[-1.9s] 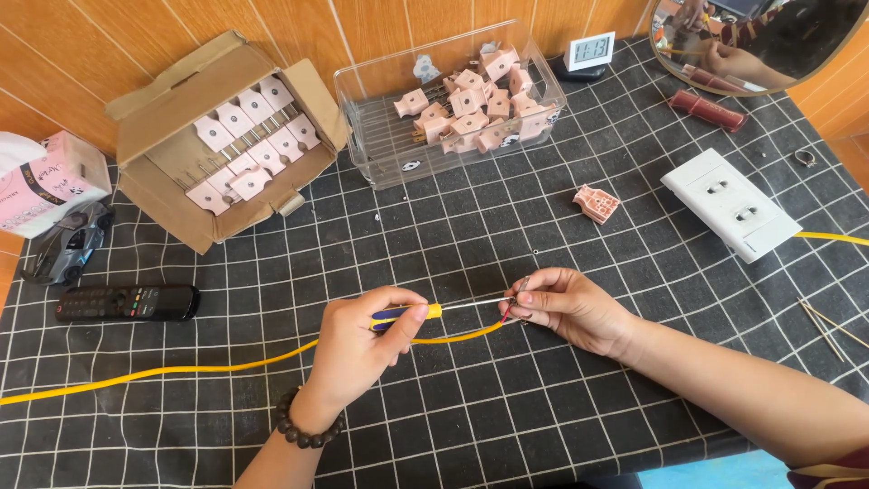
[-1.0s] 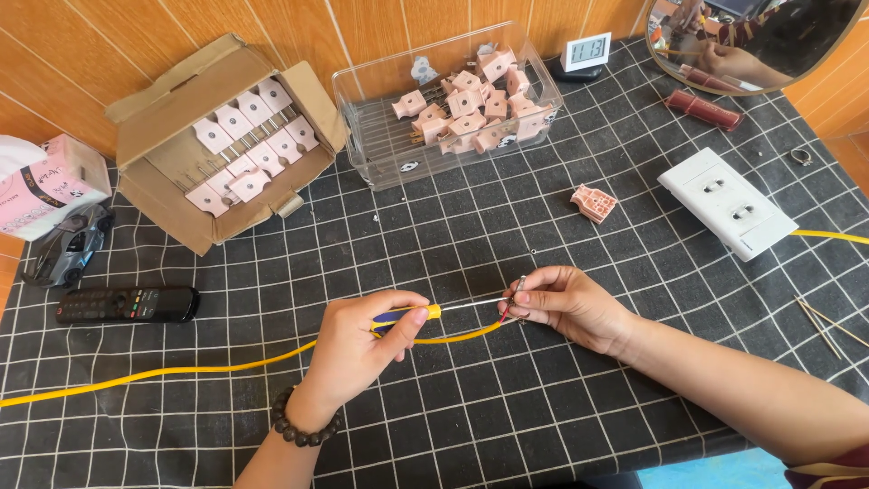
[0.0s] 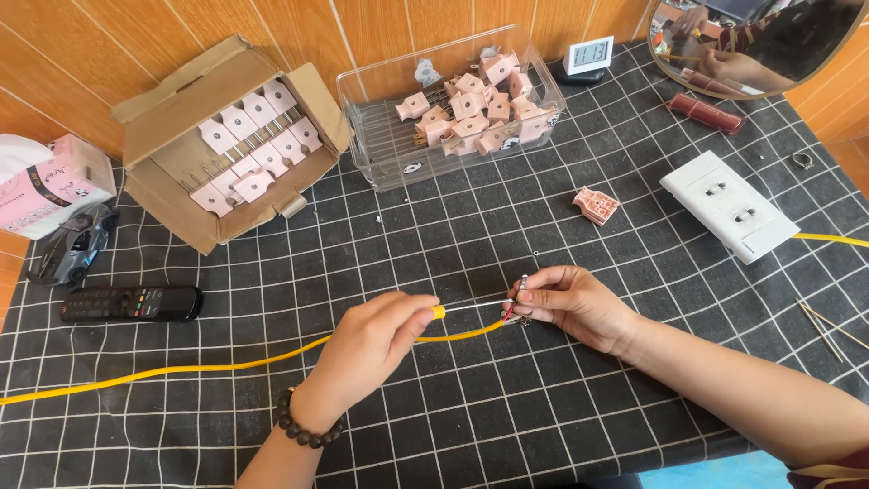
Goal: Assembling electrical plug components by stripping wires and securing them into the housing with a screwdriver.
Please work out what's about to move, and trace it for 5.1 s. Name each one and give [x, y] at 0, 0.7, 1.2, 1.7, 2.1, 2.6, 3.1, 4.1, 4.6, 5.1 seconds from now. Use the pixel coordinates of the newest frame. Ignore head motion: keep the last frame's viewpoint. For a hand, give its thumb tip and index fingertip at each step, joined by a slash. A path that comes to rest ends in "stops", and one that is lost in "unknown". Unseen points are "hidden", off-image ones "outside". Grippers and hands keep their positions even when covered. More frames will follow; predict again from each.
yellow and blue screwdriver: [434, 312] [440, 310] [433, 310] [452, 349] [452, 349] [455, 358] [457, 357] [456, 351] [418, 299] [422, 312]
left hand: [429, 321]/[440, 303] [438, 324]/[446, 307] [427, 310]/[448, 312] [460, 330]/[450, 330] [459, 328]/[450, 331] [466, 330]/[458, 341] [471, 333]/[459, 343] [476, 341]/[467, 341] [422, 312]/[427, 288] [421, 304]/[430, 302]
right hand: [525, 298]/[522, 291] [525, 294]/[519, 282] [525, 292]/[518, 282] [531, 282]/[518, 273] [517, 324]/[510, 309] [534, 280]/[530, 273] [536, 285]/[531, 279] [528, 290]/[517, 284] [525, 283]/[511, 279] [519, 288]/[506, 285]

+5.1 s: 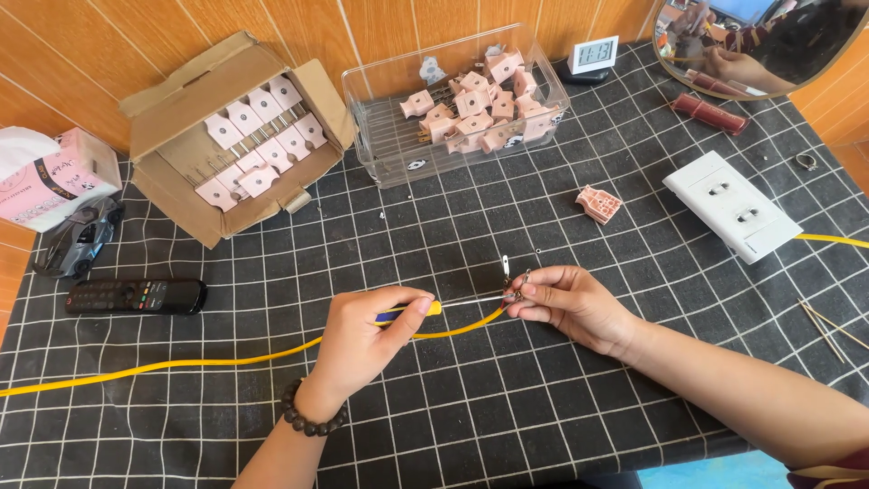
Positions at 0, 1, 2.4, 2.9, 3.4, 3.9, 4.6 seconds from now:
yellow and blue screwdriver: [429, 308] [440, 308] [442, 304] [403, 277] [389, 273] stops
yellow cable with metal prongs: [261, 359] [259, 359] [259, 356] [257, 358] [234, 361] [235, 361] [245, 363]
pink plug housing half with ribs: [599, 204] [599, 204] [599, 204] [599, 204] [599, 204] [550, 245] [530, 291]
left hand: [427, 300]/[436, 299] [427, 314]/[449, 318] [434, 310]/[453, 306] [408, 288]/[410, 268] [437, 302]/[442, 296] [439, 297]/[438, 297] [453, 317]/[460, 297]
right hand: [525, 286]/[511, 283] [523, 295]/[509, 291] [523, 293]/[512, 291] [510, 316]/[499, 312] [554, 250]/[547, 223] [550, 255]/[537, 239] [538, 297]/[515, 286]

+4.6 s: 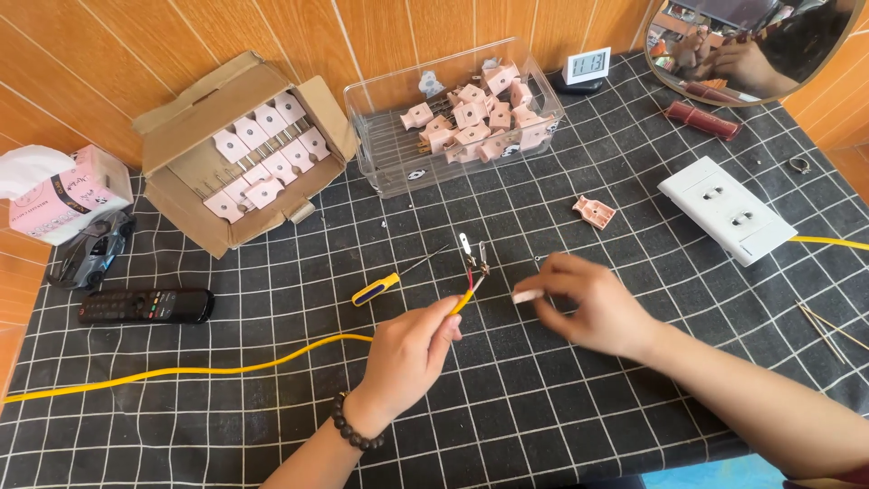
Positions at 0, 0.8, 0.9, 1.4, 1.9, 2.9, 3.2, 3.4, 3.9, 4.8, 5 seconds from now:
yellow cable with metal prongs: [251, 368] [267, 373] [267, 372] [272, 378] [273, 386] [274, 397] [275, 387] [278, 387] [285, 397] [267, 398] [285, 400]
pink plug housing half with ribs: [528, 295] [515, 290] [517, 295] [521, 294] [518, 295] [517, 306] [518, 305] [514, 307] [514, 320] [516, 327] [514, 328]
pink plug cover half: [595, 212] [595, 212] [595, 212] [595, 212] [595, 212] [595, 212] [595, 212] [595, 212] [595, 212] [491, 264] [468, 276]
left hand: [453, 322]/[460, 302] [480, 337]/[494, 306] [481, 338]/[496, 307] [478, 341]/[507, 313] [467, 349]/[505, 315] [474, 363]/[512, 331] [511, 359]/[512, 328] [498, 329]/[492, 320] [506, 303]/[509, 290] [525, 230]/[518, 229] [467, 277]/[471, 255]
right hand: [536, 302]/[513, 291] [519, 303]/[503, 288] [517, 303]/[514, 294] [517, 310]/[502, 282] [513, 308]/[492, 278] [518, 299]/[491, 300] [517, 300]/[493, 304] [511, 305]/[489, 310] [505, 312]/[486, 321] [501, 327]/[488, 338] [503, 329]/[486, 337]

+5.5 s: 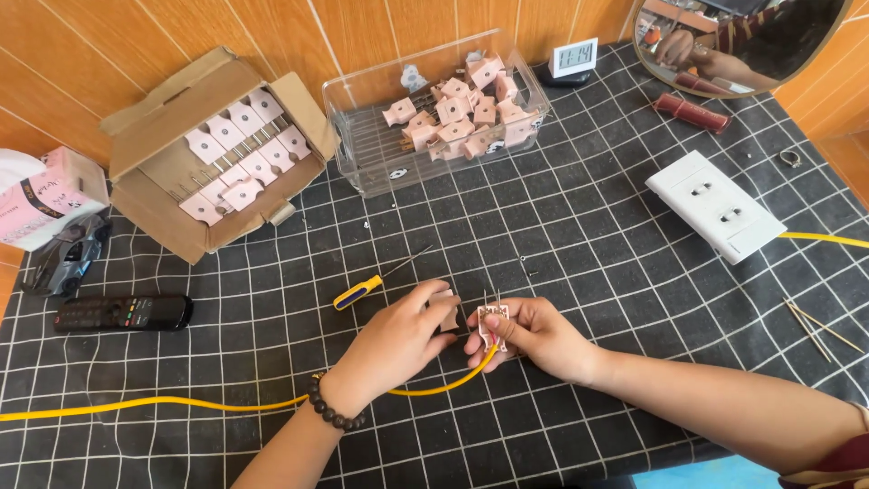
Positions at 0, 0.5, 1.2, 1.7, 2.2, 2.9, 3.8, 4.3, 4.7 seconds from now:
yellow cable with metal prongs: [255, 407] [253, 405] [255, 400] [254, 378] [260, 415] [251, 395] [236, 388] [246, 389] [246, 392]
pink plug housing half with ribs: [494, 323] [501, 324] [499, 321] [515, 300] [528, 290] [503, 458] [487, 448] [497, 301] [491, 304]
pink plug cover half: [445, 310] [486, 323] [490, 323] [512, 301] [522, 289] [502, 455] [483, 444] [496, 303] [489, 306]
left hand: [443, 339]/[455, 307] [488, 351]/[495, 320] [491, 347]/[496, 327] [489, 342]/[476, 302] [500, 344]/[507, 367] [521, 299]/[527, 293] [453, 326]/[470, 316] [450, 302]/[457, 293] [480, 327]/[482, 319]
right hand: [486, 316]/[464, 322] [488, 322]/[477, 335] [508, 332]/[470, 320] [502, 312]/[487, 299] [524, 286]/[491, 280] [509, 449]/[484, 433] [498, 443]/[467, 426] [483, 320]/[479, 296] [486, 328]/[476, 299]

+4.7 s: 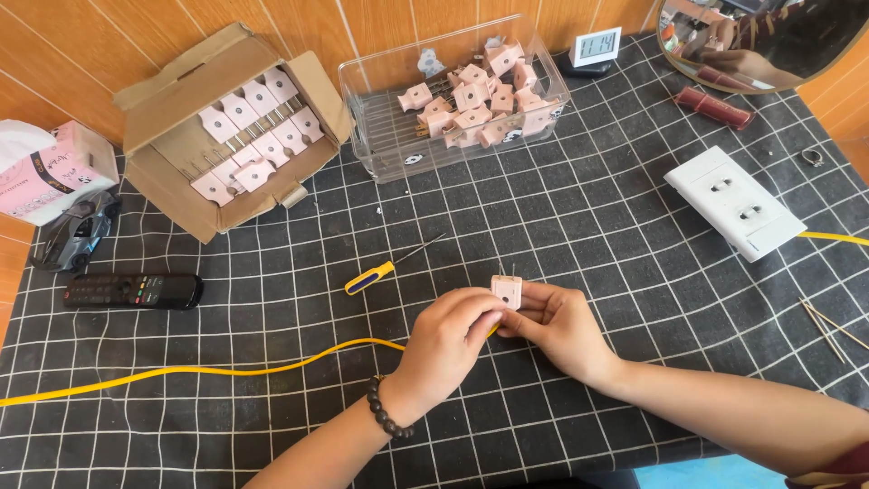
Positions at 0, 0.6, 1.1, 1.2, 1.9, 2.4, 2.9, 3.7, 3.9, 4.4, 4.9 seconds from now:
yellow and blue screwdriver: [386, 268] [386, 268] [386, 268] [386, 268] [386, 268] [386, 268] [386, 268] [459, 299] [455, 302] [468, 309] [473, 292]
yellow cable with metal prongs: [261, 372] [258, 377] [254, 393] [254, 395] [252, 394] [251, 396] [252, 397] [273, 352] [274, 353] [268, 358] [260, 357]
pink plug housing half with ribs: [506, 293] [503, 300] [496, 302] [495, 306] [498, 304] [496, 305] [500, 299] [527, 258] stops
pink plug cover half: [505, 295] [499, 300] [496, 303] [495, 307] [498, 306] [496, 306] [498, 300] [526, 259] [525, 261] [516, 266] [515, 263]
left hand: [497, 315]/[500, 307] [487, 305]/[493, 302] [477, 292]/[478, 271] [480, 293]/[483, 276] [490, 312]/[489, 280] [492, 313]/[493, 281] [472, 295]/[462, 266] [461, 307]/[455, 291] [454, 307]/[448, 298] [470, 318]/[489, 300] [480, 304]/[476, 329]
right hand: [501, 317]/[491, 288] [492, 325]/[481, 291] [493, 320]/[481, 281] [492, 325]/[478, 282] [496, 327]/[489, 288] [494, 328]/[492, 287] [493, 317]/[493, 308] [519, 278]/[527, 275] [519, 278]/[526, 275] [511, 285]/[526, 275] [511, 284]/[522, 273]

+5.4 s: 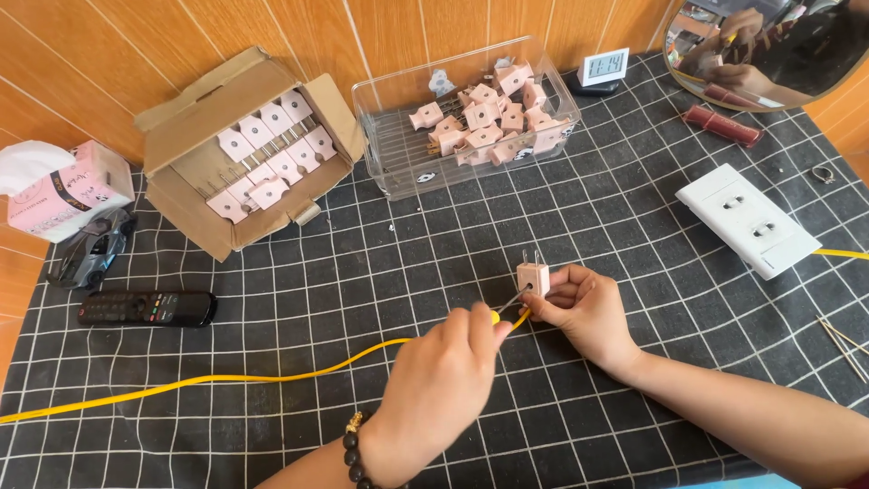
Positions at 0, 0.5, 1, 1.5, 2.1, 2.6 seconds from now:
left hand: [509, 329]/[481, 314] [518, 337]/[516, 295] [502, 326]/[482, 327] [469, 329]/[494, 333] [517, 359]/[494, 271] [509, 328]/[486, 265]

